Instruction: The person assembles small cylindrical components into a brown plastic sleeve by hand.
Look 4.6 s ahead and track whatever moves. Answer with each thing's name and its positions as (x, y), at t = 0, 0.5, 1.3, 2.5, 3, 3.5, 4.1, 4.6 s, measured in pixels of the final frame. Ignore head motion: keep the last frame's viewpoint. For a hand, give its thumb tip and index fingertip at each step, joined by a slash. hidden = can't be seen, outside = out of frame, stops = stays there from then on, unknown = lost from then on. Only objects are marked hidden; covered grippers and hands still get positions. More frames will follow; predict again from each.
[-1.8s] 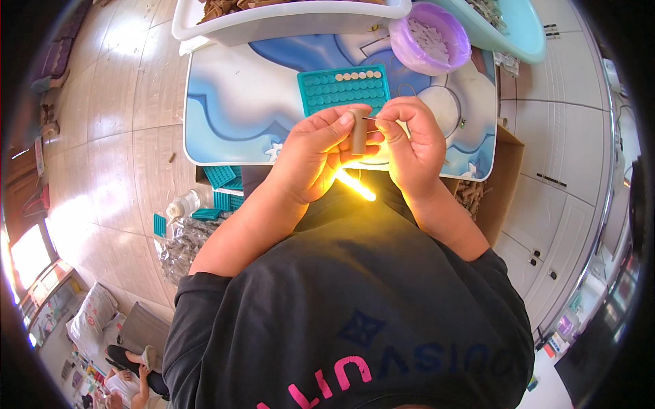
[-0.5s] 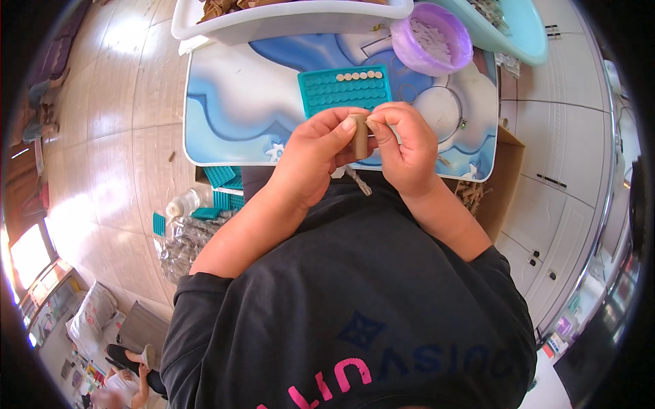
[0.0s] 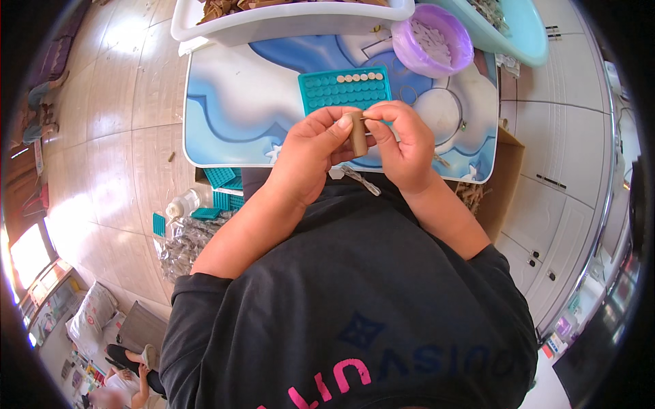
assembled brown cork-shaped battery case: (357, 134) (360, 117) (516, 132) hidden hidden hidden hidden hidden
bundled LED wire string: (361, 181) (383, 171) (436, 157) hidden hidden hidden hidden hidden
LED wire string with circuit board: hidden hidden hidden (400, 184) (356, 124) (348, 177) (355, 186) (360, 183)
left hand: (346, 113)/(360, 116) (341, 104)/(357, 107) outside (331, 241)/(332, 232) (304, 144)/(324, 181) (361, 144)/(360, 151) (347, 133)/(360, 148) (304, 109)/(324, 115)
right hand: (367, 122)/(372, 120) (380, 113)/(379, 103) (524, 146)/(530, 140) (432, 142)/(431, 128) (406, 139)/(422, 112) (377, 158)/(381, 120) (377, 144)/(381, 140) (383, 135)/(386, 133)

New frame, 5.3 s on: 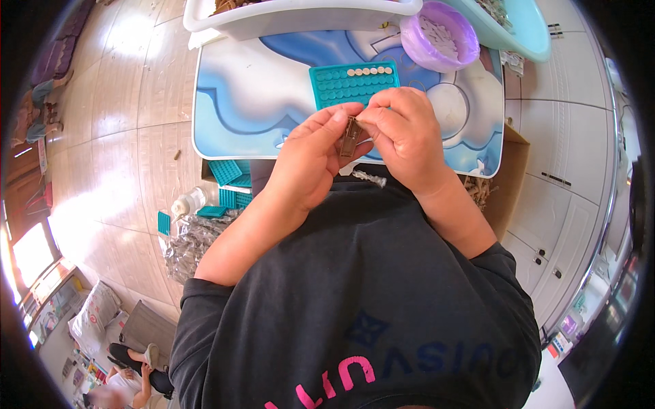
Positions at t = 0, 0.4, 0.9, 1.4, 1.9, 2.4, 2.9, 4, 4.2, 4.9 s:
LED wire string with circuit board: (368, 178) (357, 173) (347, 171) (341, 169) (340, 158) (324, 153) (330, 145) stops
brown plastic case half: (348, 138) (343, 144) (334, 122) (333, 118) (327, 123) (317, 114) (321, 109) (326, 108) stops
silver button battery: (351, 73) (351, 73) (351, 73) (351, 73) (351, 73) (352, 73) (321, 98) (327, 97) (326, 97) (328, 102)
silver button battery: (358, 72) (358, 72) (358, 72) (358, 72) (358, 72) (355, 72) (352, 72) (327, 99) stops
silver button battery: (365, 72) (365, 72) (365, 72) (365, 72) (365, 72) hidden hidden (361, 75) (358, 79) (330, 99)
left hand: (339, 109)/(358, 108) (339, 116)/(351, 114) (323, 104)/(327, 98) (323, 103)/(327, 96) (316, 102)/(322, 95) (305, 98)/(317, 89) (309, 97)/(318, 86) (317, 96)/(324, 87) (316, 95)/(323, 87) (320, 100)/(328, 89)
right hand: (366, 121)/(370, 119) (356, 129)/(367, 127) (348, 146)/(359, 134) (344, 147)/(341, 139) (346, 132)/(347, 123) (359, 77)/(361, 71) (357, 77)/(363, 74) (365, 76)/(368, 71) (361, 78)/(367, 75) (338, 102)/(343, 95)

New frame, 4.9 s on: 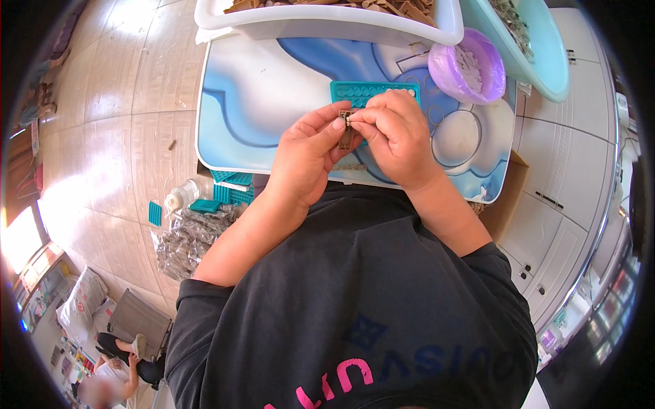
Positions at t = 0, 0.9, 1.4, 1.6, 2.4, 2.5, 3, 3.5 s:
LED wire string with circuit board: (349, 168) (350, 169) (346, 167) (345, 171) (344, 157) (347, 167) (374, 187) hidden
brown plastic case half: (346, 131) (346, 130) (339, 136) (326, 130) (322, 128) (328, 130) (361, 145) (364, 149)
rounded brown plastic cover: hidden hidden hidden hidden (413, 33) (442, 95) (438, 134) (374, 151)
silver button battery: (347, 122) (349, 121) hidden hidden hidden hidden (365, 139) hidden
silver button battery: (348, 124) (349, 118) hidden hidden hidden hidden (365, 137) hidden
silver button battery: (350, 119) (354, 115) hidden hidden hidden hidden (367, 133) hidden
left hand: (339, 118)/(348, 106) (339, 118)/(347, 106) (331, 114)/(340, 105) (321, 112)/(332, 105) (310, 109)/(324, 100) (317, 111)/(331, 100) (357, 123)/(368, 115) (349, 119)/(380, 122)
right hand: (359, 124)/(366, 118) (365, 119)/(372, 115) (353, 126)/(349, 116) (366, 101)/(363, 86) (431, 39)/(443, 32) (443, 106)/(458, 109) (423, 145)/(443, 118) (362, 179)/(386, 123)

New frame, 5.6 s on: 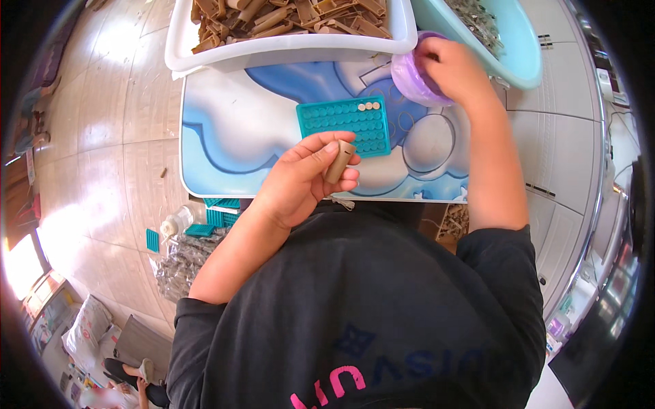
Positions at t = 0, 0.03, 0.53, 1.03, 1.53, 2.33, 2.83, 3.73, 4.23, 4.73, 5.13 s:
LED wire string with circuit board: (344, 203) (344, 203) (350, 203) (350, 199) (351, 197) (351, 201) (350, 199) (386, 205) hidden hidden hidden
brown plastic case half: (337, 163) (336, 162) (342, 167) (339, 167) (339, 166) (341, 167) (346, 169) (375, 155) hidden hidden hidden
rounded brown plastic cover: (340, 163) (339, 162) (345, 167) (343, 167) (342, 166) (344, 167) (348, 169) (375, 152) hidden hidden hidden
small white plastic tab: hidden hidden (445, 60) (444, 62) (453, 65) (357, 158) (360, 162) hidden hidden hidden hidden
brown plastic case half: hidden hidden hidden hidden hidden hidden hidden hidden hidden outside (285, 93)
left hand: (334, 144)/(352, 138) (333, 143)/(351, 138) (335, 146)/(355, 146) (331, 146)/(353, 146) (328, 144)/(352, 145) (330, 146)/(355, 144) (336, 148)/(353, 147) (343, 148)/(355, 148) outside outside (295, 81)/(291, 67)
right hand: (420, 60)/(420, 54) (423, 58)/(422, 53) (449, 60)/(446, 51) (450, 72)/(451, 66) (459, 68)/(461, 62) (371, 163)/(374, 158) (371, 168)/(378, 163) (380, 163)/(391, 152) (477, 198)/(482, 198) (514, 59)/(514, 54) outside

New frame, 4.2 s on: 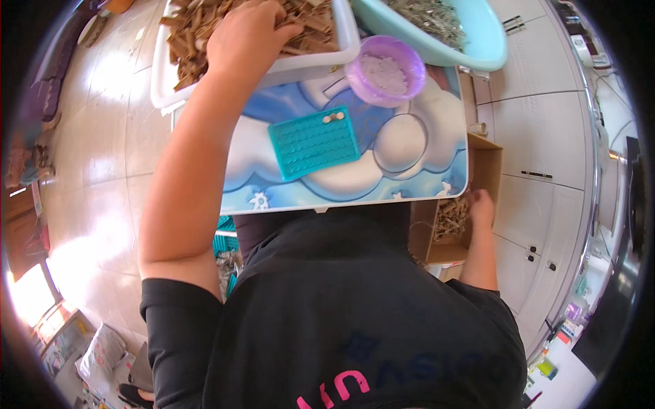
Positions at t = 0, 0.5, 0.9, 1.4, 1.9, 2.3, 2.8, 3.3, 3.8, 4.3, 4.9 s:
brown plastic case half: hidden (262, 28) (248, 119) (264, 146) (279, 161) (290, 173) (304, 187) (303, 193) (298, 183) (307, 187) (307, 184)
LED wire string with circuit board: hidden hidden hidden hidden (471, 23) (441, 77) (316, 224) (330, 233) (312, 243) (302, 246) (300, 243)
left hand: (291, 20)/(281, 8) (256, 27)/(253, 24) (254, 107)/(252, 96) (268, 129)/(266, 116) (289, 137)/(286, 136) (286, 143)/(286, 140) (320, 172)/(327, 168) (315, 172)/(317, 176) (315, 172)/(317, 174) (290, 167)/(319, 157) (296, 165)/(315, 156)
right hand: (471, 195)/(476, 194) (474, 45)/(473, 40) outside (470, 1)/outside (490, 17)/(493, 8) (499, 43)/(504, 31) (331, 175)/(333, 150) (332, 177)/(343, 159) (337, 168)/(340, 162) (319, 176)/(320, 171) (317, 178)/(318, 172)

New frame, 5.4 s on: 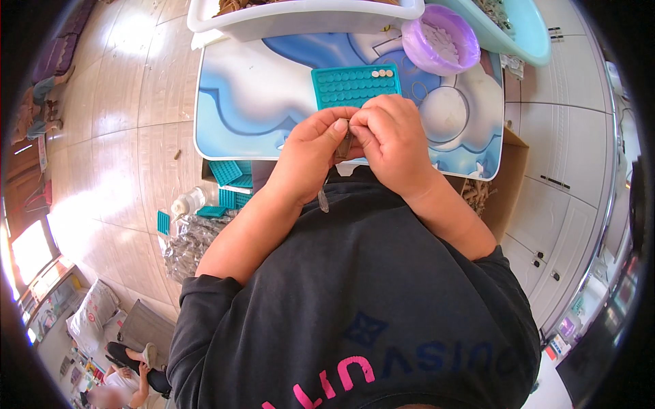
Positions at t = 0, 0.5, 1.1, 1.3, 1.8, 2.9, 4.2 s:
brown plastic case half: (344, 142) (344, 142) (338, 124) stops
LED wire string with circuit board: (323, 199) (327, 203) (349, 188) (352, 187) (337, 184) (328, 175) (326, 175)
silver button battery: (375, 74) (375, 74) (375, 74) (375, 74) (375, 74) (374, 79) (338, 105)
left hand: (342, 118)/(361, 114) (341, 119)/(360, 114) (327, 106)/(342, 96) (326, 104)/(341, 95) (325, 102)/(341, 92) (327, 101)/(341, 101) (327, 101)/(343, 101)
right hand: (354, 125)/(363, 125) (356, 127)/(362, 123) (343, 152)/(356, 139) (344, 150)/(349, 137) (338, 150)/(339, 136) (377, 81)/(382, 77) (347, 108)/(353, 103)

